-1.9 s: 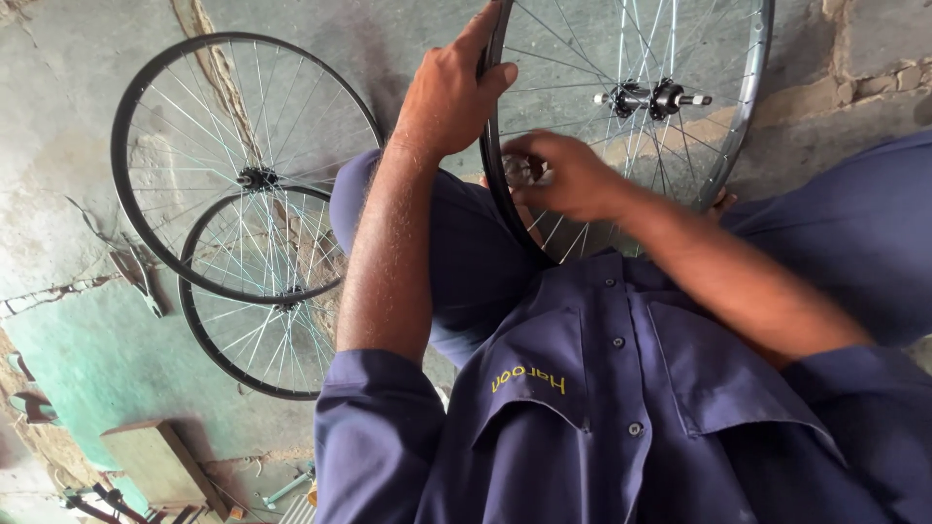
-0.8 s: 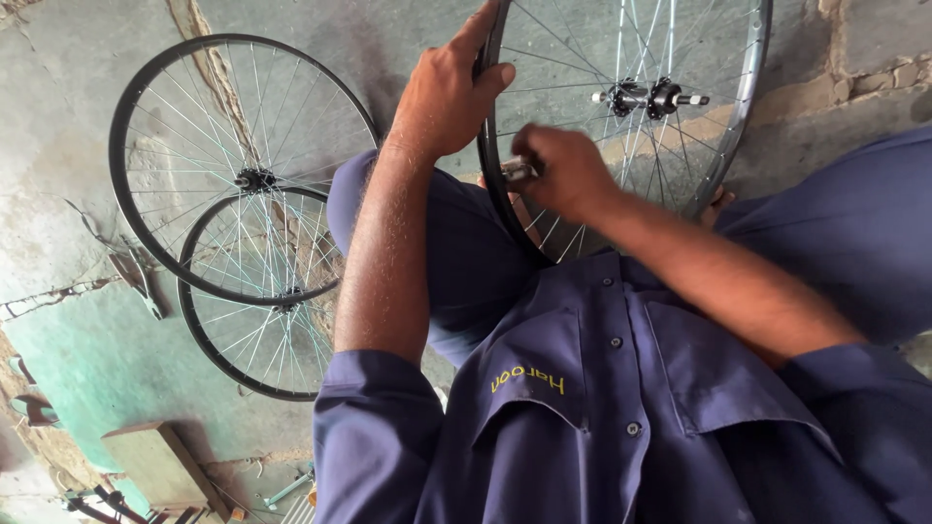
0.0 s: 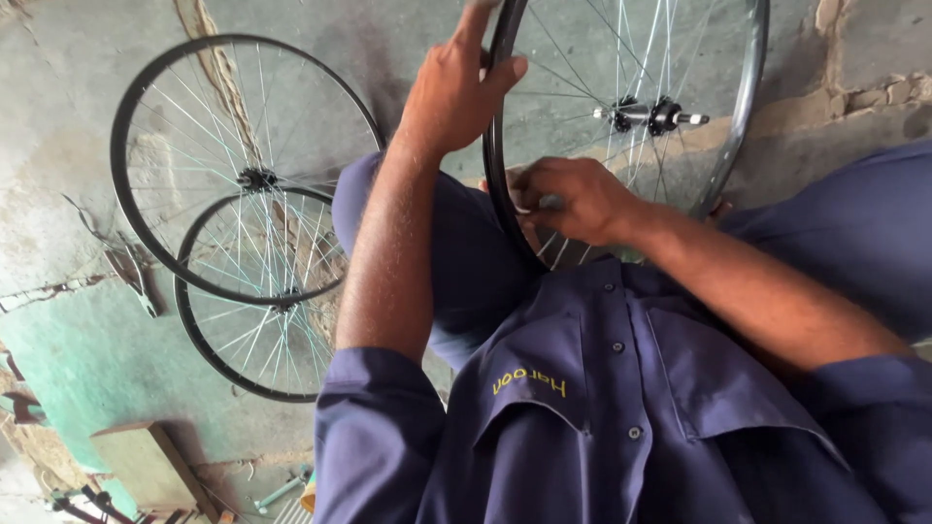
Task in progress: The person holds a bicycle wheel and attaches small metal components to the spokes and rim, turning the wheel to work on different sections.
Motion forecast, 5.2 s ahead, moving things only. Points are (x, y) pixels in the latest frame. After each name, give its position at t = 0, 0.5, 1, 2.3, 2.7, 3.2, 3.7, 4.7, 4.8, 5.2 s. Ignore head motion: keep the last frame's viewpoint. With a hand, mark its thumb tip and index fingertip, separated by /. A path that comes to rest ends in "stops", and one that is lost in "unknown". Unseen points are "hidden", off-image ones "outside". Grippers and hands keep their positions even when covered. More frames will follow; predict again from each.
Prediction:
small round metal spoke wrench: (521, 189) (537, 148) (524, 153) (526, 152) (526, 151) (526, 149) (525, 154) (533, 179) (528, 160) (519, 160)
left hand: (517, 67)/(494, 1) (520, 73)/outside (522, 76)/(508, 4) (523, 79)/outside (522, 80)/(512, 4) (521, 78)/(510, 3) (519, 77)/(505, 4) (516, 80)/(500, 6) stops
right hand: (533, 224)/(530, 202) (535, 168)/(534, 144) (511, 174)/(521, 131) (525, 172)/(534, 145) (520, 174)/(533, 145) (518, 163)/(524, 138) (519, 172)/(527, 142) (542, 193)/(537, 170) (529, 178)/(528, 157) (525, 173)/(527, 148)

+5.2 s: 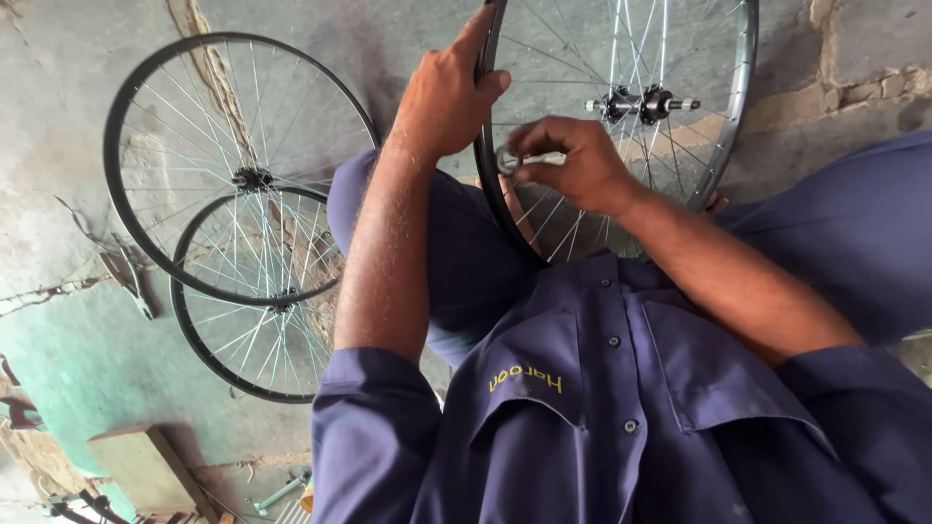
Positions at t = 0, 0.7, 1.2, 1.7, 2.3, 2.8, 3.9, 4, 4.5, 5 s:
right hand: (515, 174)/(516, 148) (514, 180)/(510, 157) (509, 181)/(516, 152) (505, 190)/(503, 153) (508, 184)/(518, 156) (495, 190)/(501, 154) (511, 155)/(510, 146) (515, 164)/(516, 152) (504, 174)/(519, 144) (502, 186)/(507, 139)

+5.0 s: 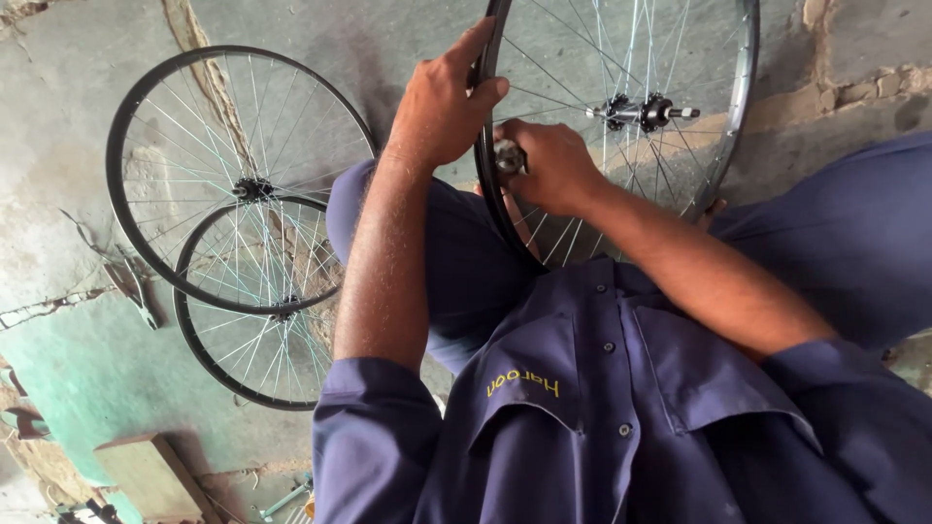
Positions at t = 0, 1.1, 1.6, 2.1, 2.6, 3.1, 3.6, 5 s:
small round metal spoke wrench: (508, 156) (507, 162) (502, 164) (504, 163) (507, 162) (509, 159) (514, 194) (510, 173)
right hand: (501, 188)/(505, 142) (498, 186)/(504, 142) (504, 180)/(504, 152) (508, 180)/(518, 157) (498, 176)/(503, 147) (494, 184)/(509, 147) (513, 213)/(499, 188) (501, 197)/(499, 158)

